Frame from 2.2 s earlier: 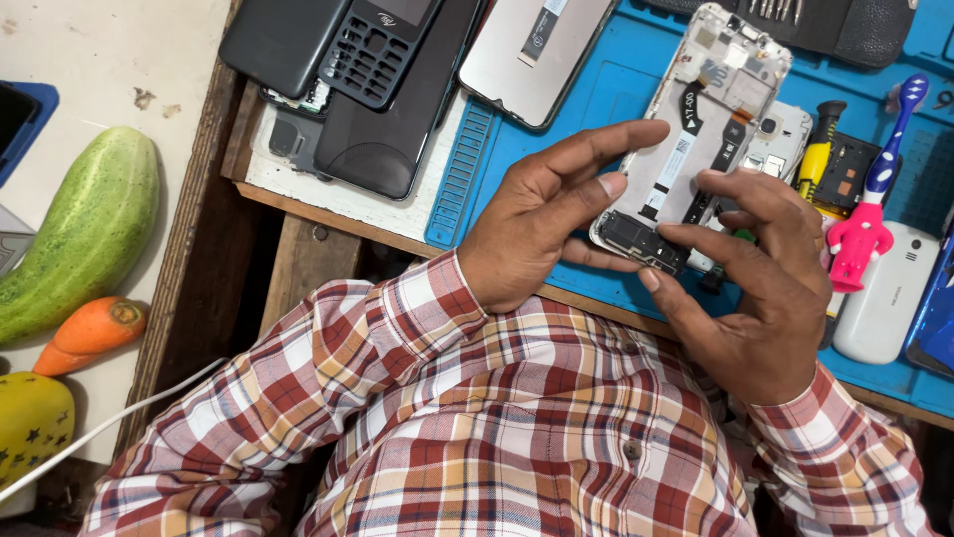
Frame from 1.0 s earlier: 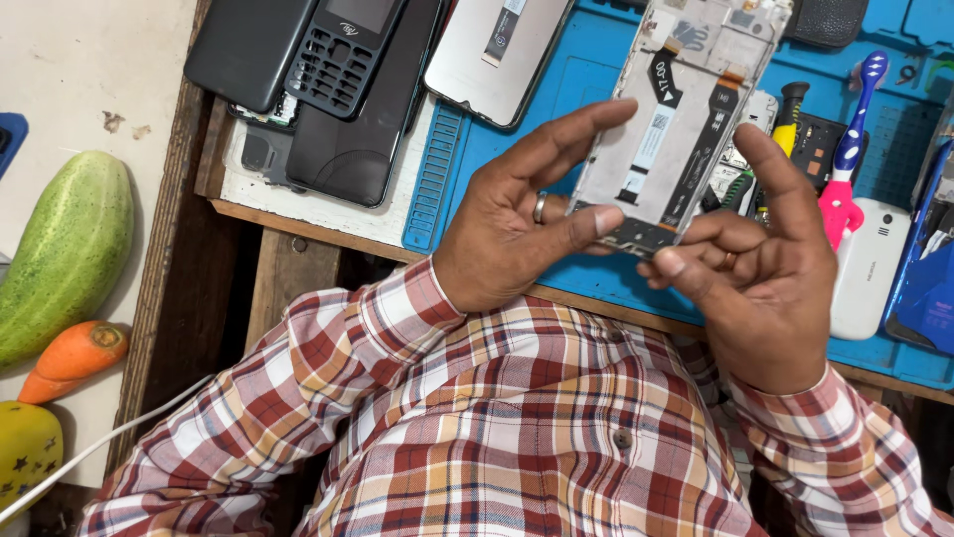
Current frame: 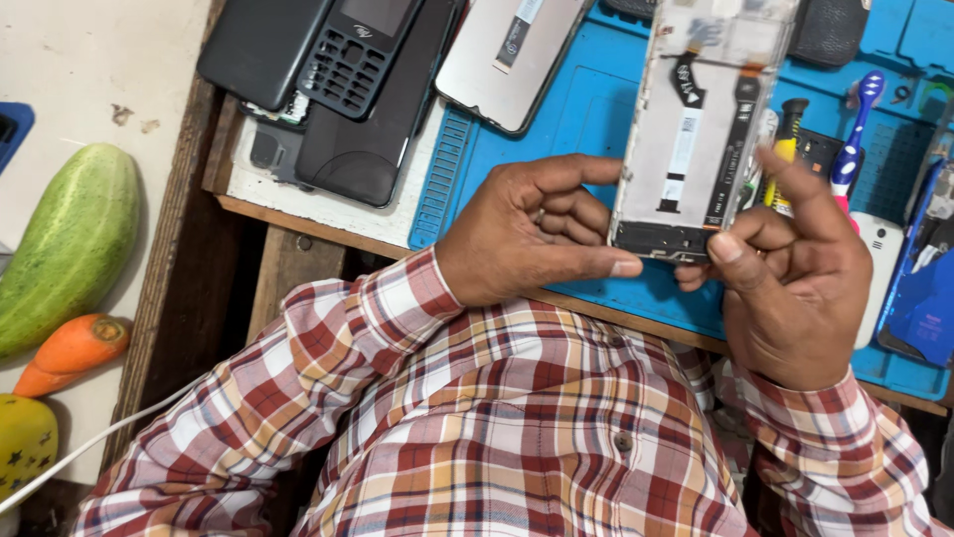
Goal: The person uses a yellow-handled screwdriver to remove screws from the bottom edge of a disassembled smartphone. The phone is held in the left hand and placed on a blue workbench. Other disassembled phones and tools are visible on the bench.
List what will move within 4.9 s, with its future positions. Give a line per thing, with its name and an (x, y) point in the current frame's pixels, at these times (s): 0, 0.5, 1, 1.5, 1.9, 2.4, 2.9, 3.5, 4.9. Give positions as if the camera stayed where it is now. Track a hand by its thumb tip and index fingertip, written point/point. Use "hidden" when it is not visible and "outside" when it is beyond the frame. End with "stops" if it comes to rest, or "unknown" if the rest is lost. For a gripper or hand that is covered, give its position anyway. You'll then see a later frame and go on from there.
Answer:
opened smartphone frame with ribbon cables: (702, 119) (661, 159) (656, 174) (657, 175) (647, 152) (722, 108) (714, 118) (718, 112) (567, 17)
left hand: (625, 266)/(639, 169) (618, 256)/(642, 196) (626, 264)/(645, 208) (634, 264)/(658, 223) (606, 231)/(613, 203) (605, 238)/(611, 104) (618, 244)/(637, 169) (610, 259)/(646, 169) (517, 96)/(521, 35)
right hand: (723, 239)/(753, 159) (762, 230)/(719, 218) (724, 252)/(738, 215) (724, 257)/(743, 228) (684, 267)/(717, 216) (708, 245)/(740, 180) (706, 254)/(718, 204) (714, 250)/(723, 207) (797, 211)/(808, 183)

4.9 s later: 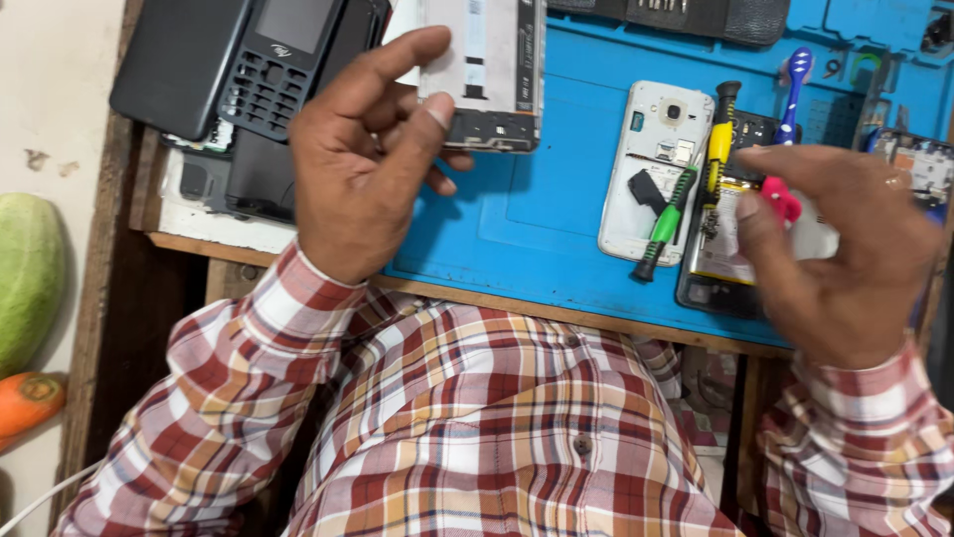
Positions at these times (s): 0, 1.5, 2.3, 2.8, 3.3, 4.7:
opened smartphone frame with ribbon cables: (486, 22) (526, 134) (559, 171) stops
yellow and black screwdriver: (720, 142) (826, 129) (793, 158) (738, 173) (713, 197) (752, 229)
left hand: (443, 107)/(441, 44) (506, 283)/(508, 193) (526, 285)/(517, 188) (575, 294)/(572, 209) (587, 284)/(592, 249) (533, 185)/(567, 195)
right hand: (737, 199)/(744, 171) (834, 203)/(825, 199) (775, 216)/(782, 173) (702, 204)/(705, 195) (679, 220)/(684, 215) (699, 229)/(726, 225)

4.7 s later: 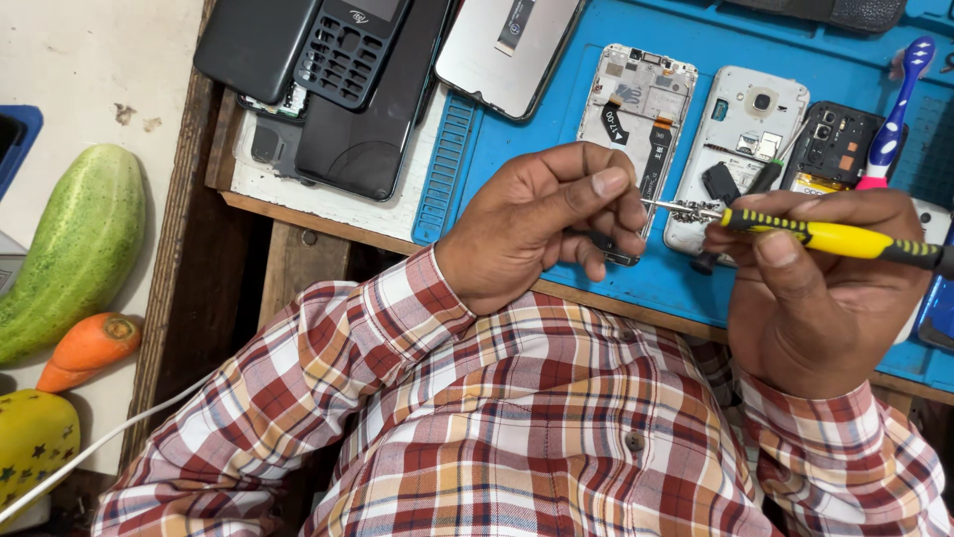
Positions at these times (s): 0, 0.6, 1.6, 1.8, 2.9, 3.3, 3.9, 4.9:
yellow and black screwdriver: (835, 239) (842, 221) (778, 288) (783, 289) (778, 289) (846, 207) (770, 217) (738, 228)
left hand: (605, 176)/(636, 189) (603, 177)/(619, 167) (598, 183)/(613, 157) (600, 184)/(611, 167) (607, 191)/(617, 173) (602, 173)/(612, 157) (568, 279)/(561, 228) (572, 273)/(562, 230)
right hand: (774, 235)/(802, 233) (778, 225)/(818, 220) (725, 263)/(796, 258) (734, 267)/(800, 257) (722, 261)/(796, 259) (781, 230)/(781, 219) (736, 239)/(873, 178) (700, 246)/(828, 178)

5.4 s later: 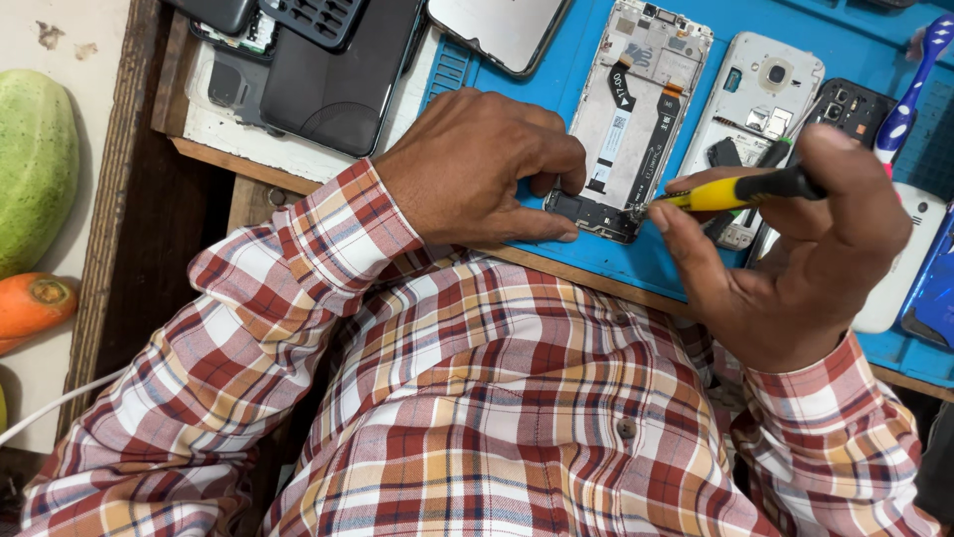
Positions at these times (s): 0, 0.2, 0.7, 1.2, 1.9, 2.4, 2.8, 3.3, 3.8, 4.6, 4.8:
yellow and black screwdriver: (718, 194) (717, 173) (720, 171) (716, 185) (706, 183) (712, 170) (720, 172) (733, 171) (723, 184) (766, 168) (881, 144)
right hand: (674, 212)/(821, 139) (678, 206)/(810, 115) (684, 197)/(821, 107) (668, 204)/(803, 128) (658, 203)/(794, 126) (664, 213)/(806, 120) (661, 212)/(817, 117) (667, 206)/(838, 118) (660, 211)/(825, 132) (714, 193)/(926, 131) (767, 192)/outside

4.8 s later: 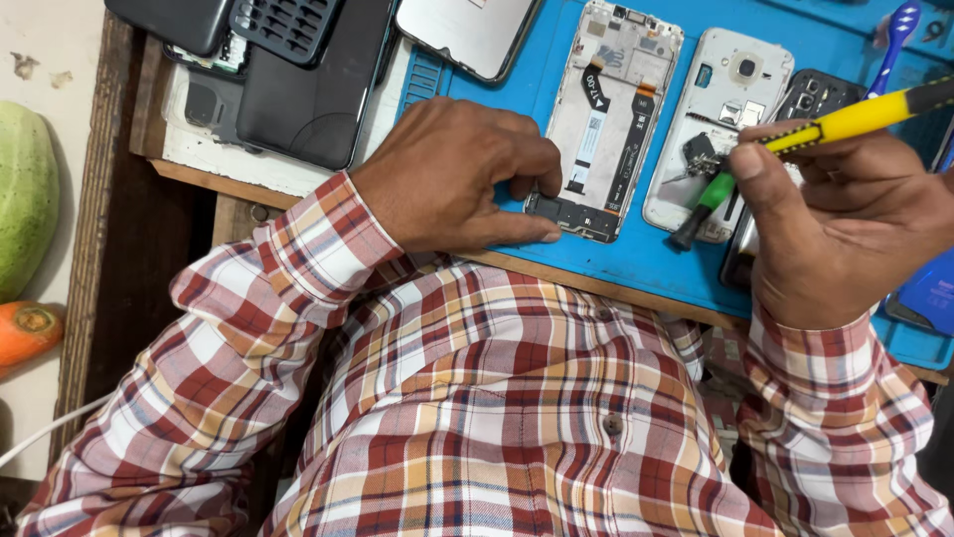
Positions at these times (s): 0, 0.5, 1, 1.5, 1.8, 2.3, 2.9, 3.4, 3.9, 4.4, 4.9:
opened smartphone frame with ribbon cables: (605, 121) (611, 103) stops
yellow and black screwdriver: (850, 122) (761, 138) (731, 138) (724, 138) (714, 130) (706, 137) (711, 128) (708, 135) (724, 129) stops
left hand: (549, 237)/(535, 194) (566, 217)/(563, 177) stops
right hand: (743, 176)/(944, 107) (701, 178)/(899, 123) (675, 176)/(857, 91) (669, 174)/(841, 88) (647, 172)/(805, 87) (648, 178)/(800, 67) (651, 171)/(798, 53) (649, 169)/(802, 51) (670, 174)/(831, 84) (671, 175)/(840, 78) (669, 180)/(831, 93)

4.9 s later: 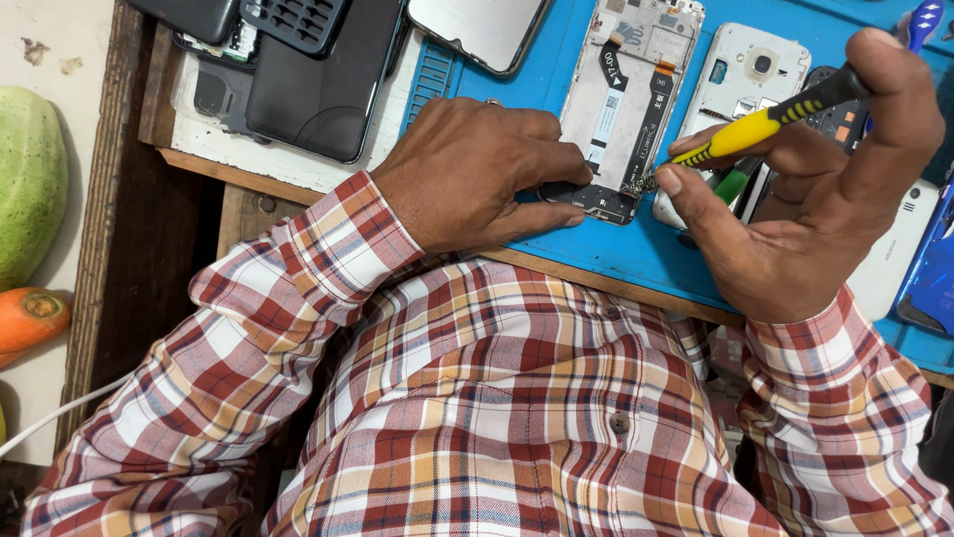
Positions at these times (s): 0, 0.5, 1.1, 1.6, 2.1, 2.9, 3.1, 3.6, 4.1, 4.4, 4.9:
yellow and black screwdriver: (744, 133) (737, 137) (726, 148) (762, 137) (746, 146) (742, 146) (743, 148) (734, 152) (720, 152) (721, 141) (730, 121)
right hand: (683, 181)/(858, 95) (678, 182)/(855, 81) (665, 184)/(833, 85) (711, 162)/(901, 85) (695, 172)/(878, 94) (689, 175)/(862, 106) (688, 173)/(864, 106) (679, 177)/(842, 104) (670, 188)/(819, 109) (667, 188)/(834, 95) (674, 169)/(860, 44)

